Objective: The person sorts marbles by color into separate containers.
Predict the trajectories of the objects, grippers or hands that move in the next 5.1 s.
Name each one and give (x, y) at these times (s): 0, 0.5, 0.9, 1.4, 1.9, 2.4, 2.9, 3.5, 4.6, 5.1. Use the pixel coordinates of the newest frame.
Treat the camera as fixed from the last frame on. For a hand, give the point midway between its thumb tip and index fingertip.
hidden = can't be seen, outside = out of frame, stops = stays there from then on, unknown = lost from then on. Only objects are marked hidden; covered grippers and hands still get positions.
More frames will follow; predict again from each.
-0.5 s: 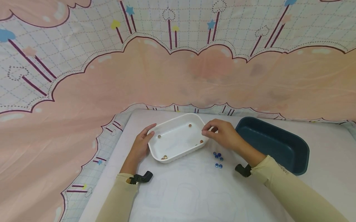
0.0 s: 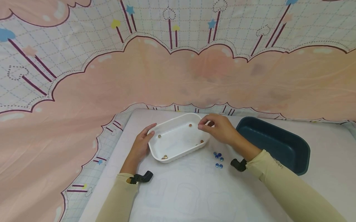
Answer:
right hand: (195, 127) (191, 123) (189, 122) (189, 122) (190, 121) (198, 121) (216, 120) (244, 121) (311, 130) unknown

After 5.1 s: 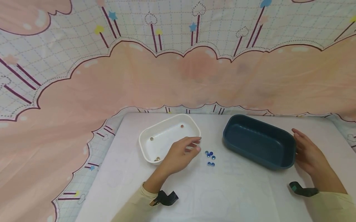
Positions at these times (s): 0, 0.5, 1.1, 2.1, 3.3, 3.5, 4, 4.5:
dark teal tray: (260, 142) (255, 142) (249, 141) stops
left hand: (197, 144) (204, 153) stops

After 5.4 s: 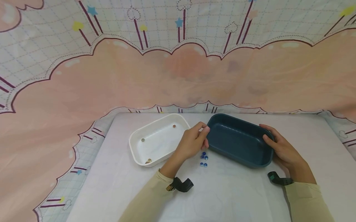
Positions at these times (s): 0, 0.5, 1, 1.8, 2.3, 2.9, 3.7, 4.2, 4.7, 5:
left hand: (206, 130) (214, 125) (214, 124) (213, 123) (207, 140) (202, 159) (199, 164) stops

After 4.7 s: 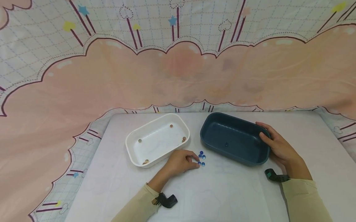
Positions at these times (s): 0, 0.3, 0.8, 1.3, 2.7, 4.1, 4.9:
left hand: (195, 163) (195, 163) (195, 163) (196, 162) (210, 137) (210, 131) (200, 147)

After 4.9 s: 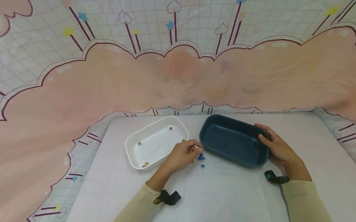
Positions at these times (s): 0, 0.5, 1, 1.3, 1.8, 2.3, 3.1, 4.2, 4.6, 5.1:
blue marble: (202, 166) (202, 166) (202, 166) (202, 166) (202, 166) (202, 165) (204, 157) (211, 143) (212, 138) (213, 136)
left hand: (199, 149) (198, 163) (199, 166) (199, 166) (199, 166) (198, 166) (200, 158) (207, 144) (209, 139) (209, 138)

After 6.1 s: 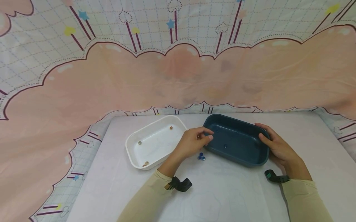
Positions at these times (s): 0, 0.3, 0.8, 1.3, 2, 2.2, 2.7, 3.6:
blue marble: (240, 141) (249, 144) stops
left hand: (209, 136) (207, 138) (205, 145) (203, 156) (200, 159) stops

